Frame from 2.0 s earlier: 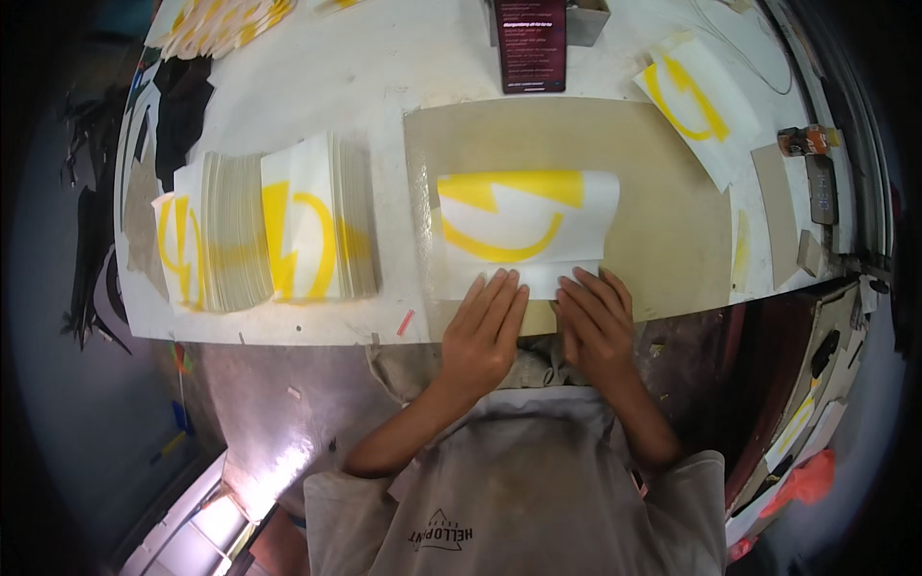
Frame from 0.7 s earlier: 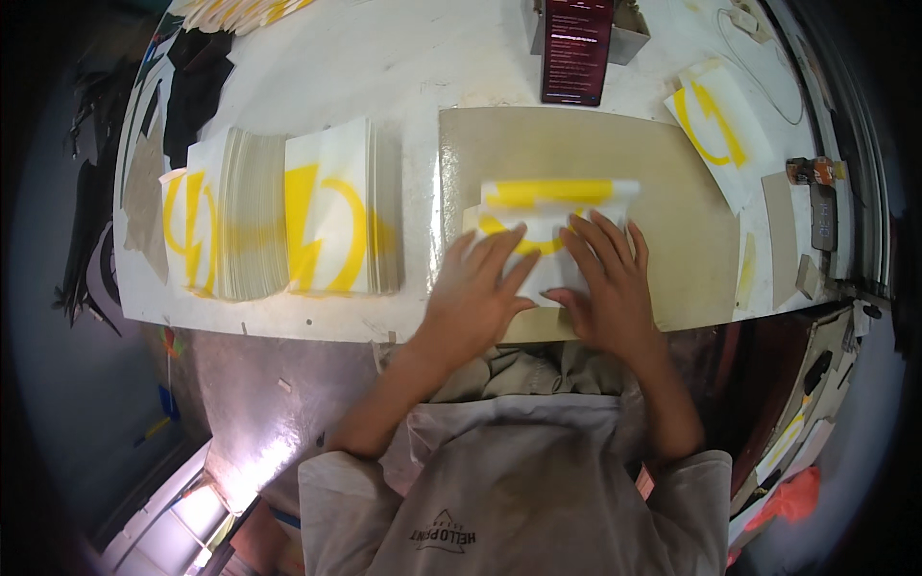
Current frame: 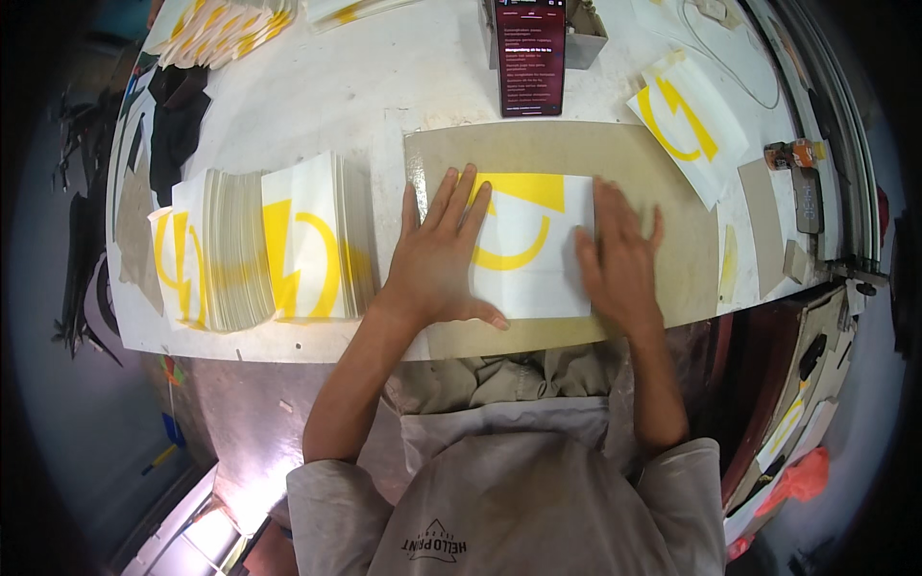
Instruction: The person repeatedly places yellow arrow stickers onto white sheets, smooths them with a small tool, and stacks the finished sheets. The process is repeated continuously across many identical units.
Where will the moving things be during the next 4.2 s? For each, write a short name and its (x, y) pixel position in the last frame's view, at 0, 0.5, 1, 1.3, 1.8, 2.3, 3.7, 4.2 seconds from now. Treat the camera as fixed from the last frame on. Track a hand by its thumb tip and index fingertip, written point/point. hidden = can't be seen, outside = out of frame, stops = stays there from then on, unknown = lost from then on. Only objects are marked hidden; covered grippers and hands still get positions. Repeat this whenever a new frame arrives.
white paper bag with yellow logo: (527, 245) (522, 249) (527, 264) (525, 275) (524, 275) (523, 272) (521, 271) (538, 277)
translucent yellow smoothing tool: (728, 259) (728, 259) (728, 259) (728, 259) (728, 259) (728, 259) (728, 259) (701, 282)
right hand: (580, 233)/(600, 181) (558, 297)/(551, 270) (566, 308)/(557, 287) (550, 333)/(550, 315) (549, 333)/(548, 313) (495, 344)/(494, 314) (639, 272)/(669, 236) (696, 279)/(706, 290)

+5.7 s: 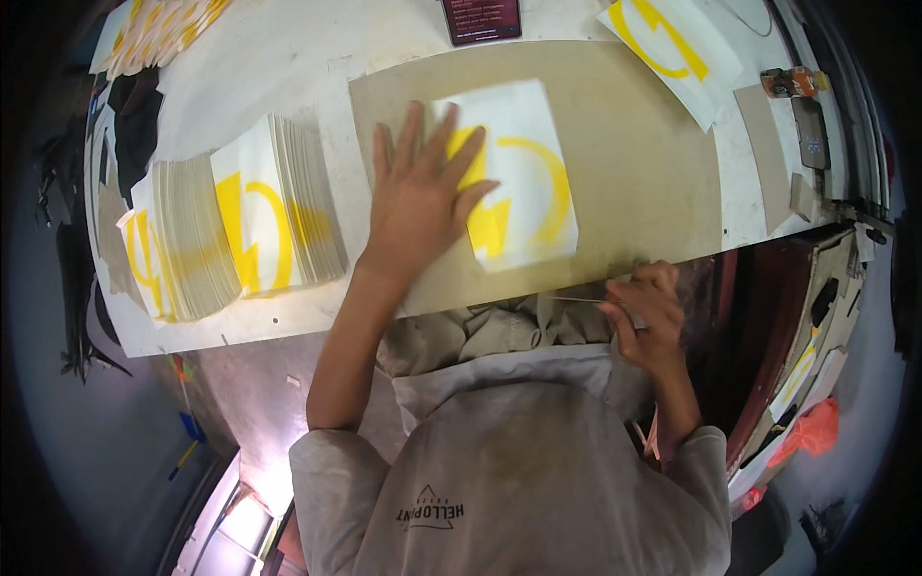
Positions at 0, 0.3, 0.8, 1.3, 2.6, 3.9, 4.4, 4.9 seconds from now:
white paper bag with yellow logo: (510, 176) (504, 169) (502, 162) (503, 162) (675, 33) stops
white paper bag with yellow logo: (254, 210) (254, 210) (254, 210) (254, 210) (473, 141) (508, 255) (518, 252) (515, 230)
translucent yellow smoothing tool: (579, 298) (568, 244) (611, 222) (606, 258) (639, 219) stops
left hand: (497, 198)/(498, 143) (508, 208)/(522, 151) (508, 238)/(521, 156) (500, 220)/(516, 154) (457, 231)/(457, 212) (405, 277)/(424, 264) (447, 255)/(400, 212) (440, 218)/(466, 236)
right hand: (598, 307)/(594, 295) (577, 274)/(565, 257) (631, 245)/(635, 215) (604, 282)/(616, 258) (676, 123)/(690, 99) (589, 229)/(585, 221) (610, 247)/(571, 211) (596, 201)/(560, 200)

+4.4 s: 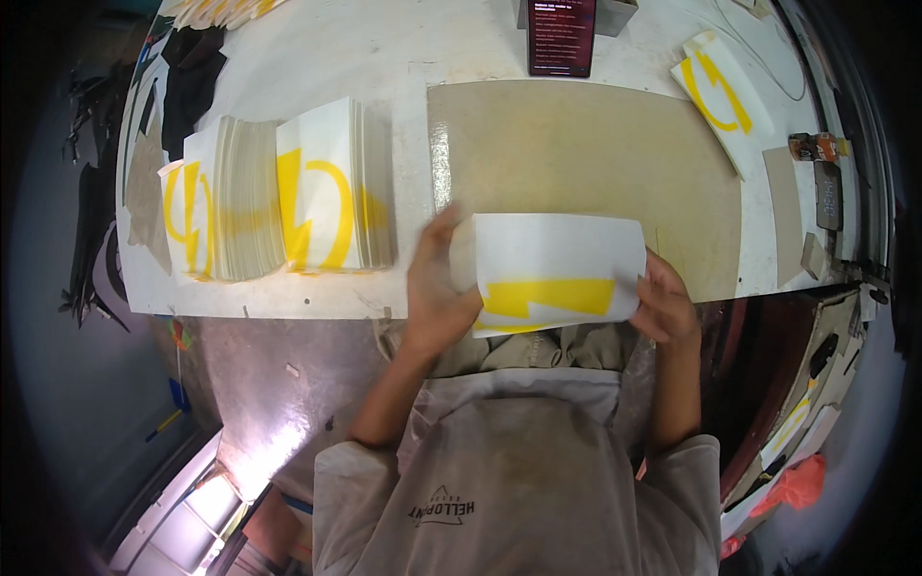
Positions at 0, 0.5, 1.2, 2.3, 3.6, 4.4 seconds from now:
white paper bag with yellow logo: (556, 274) (555, 254) (544, 194) (539, 213) (547, 208) (546, 212)
left hand: (492, 266)/(453, 219) (492, 230)/(510, 252) (504, 223)/(480, 174) (550, 305)/(567, 265) (543, 317)/(538, 253) (505, 308)/(501, 258)
right hand: (641, 279)/(608, 243) (631, 237)/(599, 232) (601, 227)/(616, 199) (595, 297)/(595, 275) (580, 300)/(581, 269) (608, 305)/(618, 284)

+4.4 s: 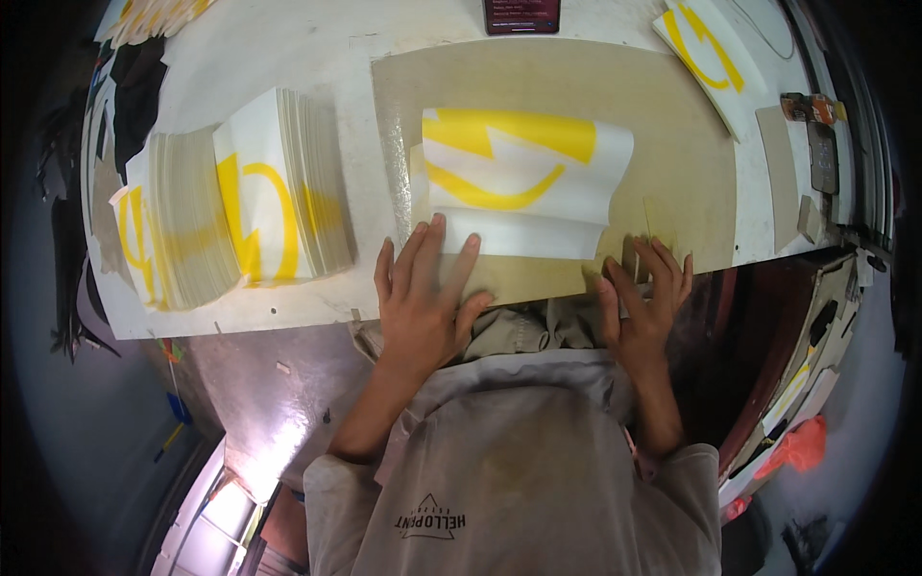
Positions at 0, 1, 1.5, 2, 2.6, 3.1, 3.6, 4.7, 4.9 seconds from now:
white paper bag with yellow logo: (521, 184) (524, 202) (531, 194) (515, 179) (508, 174) (502, 174) (507, 168) (520, 167) (521, 166)
translucent yellow smoothing tool: (657, 225) (657, 225) (657, 225) (657, 225) (657, 225) hidden hidden (633, 220) (497, 229)
left hand: (483, 294)/(474, 241) (421, 255)/(406, 238) (520, 300)/(517, 261) (516, 259)/(508, 191) (506, 245)/(490, 175) (513, 253)/(443, 127) (506, 264)/(430, 116) (510, 270)/(429, 121) (512, 271)/(430, 119)
right hand: (597, 283)/(607, 260) (589, 261)/(607, 252) (651, 216)/(663, 169) (602, 186)/(617, 157) (522, 187)/(498, 141) (507, 170)/(483, 116) (555, 158)/(570, 98) (617, 235)/(630, 224) (537, 234)/(541, 226)

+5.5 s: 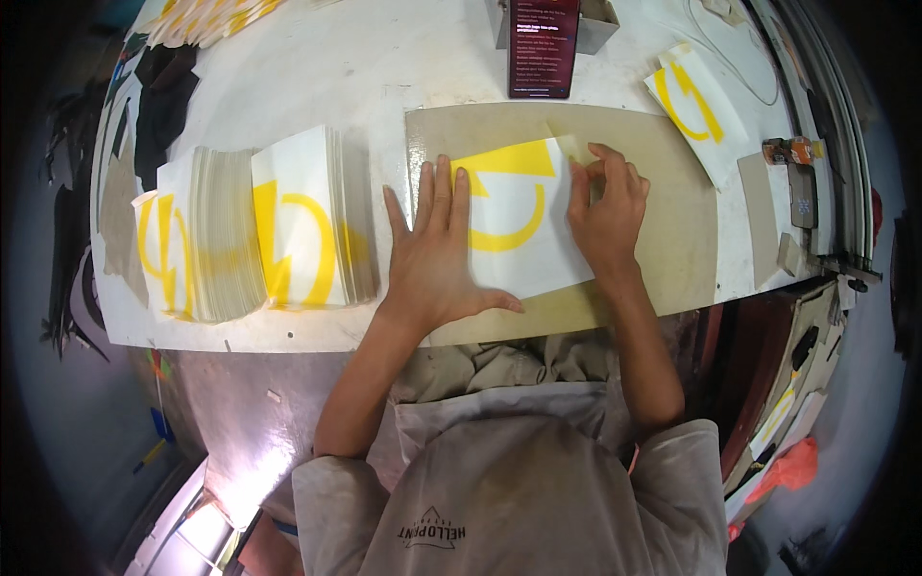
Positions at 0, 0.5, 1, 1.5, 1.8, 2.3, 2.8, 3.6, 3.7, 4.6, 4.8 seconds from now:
white paper bag with yellow logo: (516, 219) (513, 219) (521, 222) (528, 234) (530, 258) (544, 239) (552, 229) (538, 243) stops
translucent yellow smoothing tool: (573, 153) (569, 154) (583, 264) hidden hidden hidden hidden (645, 270) stops
left hand: (518, 305)/(452, 170) (514, 298)/(450, 181) (475, 236)/(457, 183) (457, 272)/(431, 238) (456, 273)/(429, 239) (472, 272)/(446, 237) (486, 278)/(477, 236) (480, 293)/(503, 274) (485, 304)/(501, 285) (497, 312)/(501, 290) (496, 312)/(501, 289)
right hand: (561, 178)/(568, 158) (549, 189)/(563, 168) (581, 295)/(598, 277) (592, 246)/(602, 231) (595, 263)/(603, 263) (620, 246)/(623, 229) (598, 275)/(608, 246) (574, 300)/(568, 285) (567, 305)/(563, 290) (557, 309)/(559, 288) (557, 308)/(560, 287)

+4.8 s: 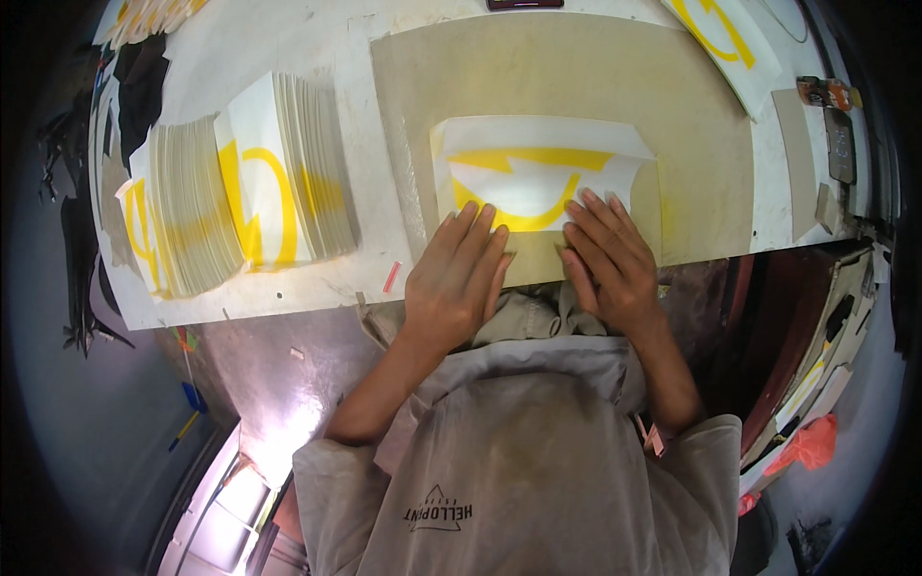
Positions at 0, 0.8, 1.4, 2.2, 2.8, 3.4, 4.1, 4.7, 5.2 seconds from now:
white paper bag with yellow logo: (542, 174) (543, 173) (543, 173) (548, 174) (540, 171) (538, 173) (538, 175) (534, 174) (520, 171)
left hand: (498, 257)/(501, 230) (489, 228)/(507, 208) (495, 231)/(521, 209) (479, 187)/(467, 151) (484, 185)/(431, 127) (469, 224)/(478, 209) (472, 222)/(482, 212) (472, 222)/(478, 211) (518, 240)/(537, 219)
right hand: (569, 251)/(570, 226) (593, 231)/(588, 210) (602, 227)/(595, 210) (619, 196)/(636, 168) (623, 192)/(639, 174) (594, 232)/(584, 212) (569, 242)/(560, 221) (605, 230)/(601, 210) (583, 240)/(572, 220)

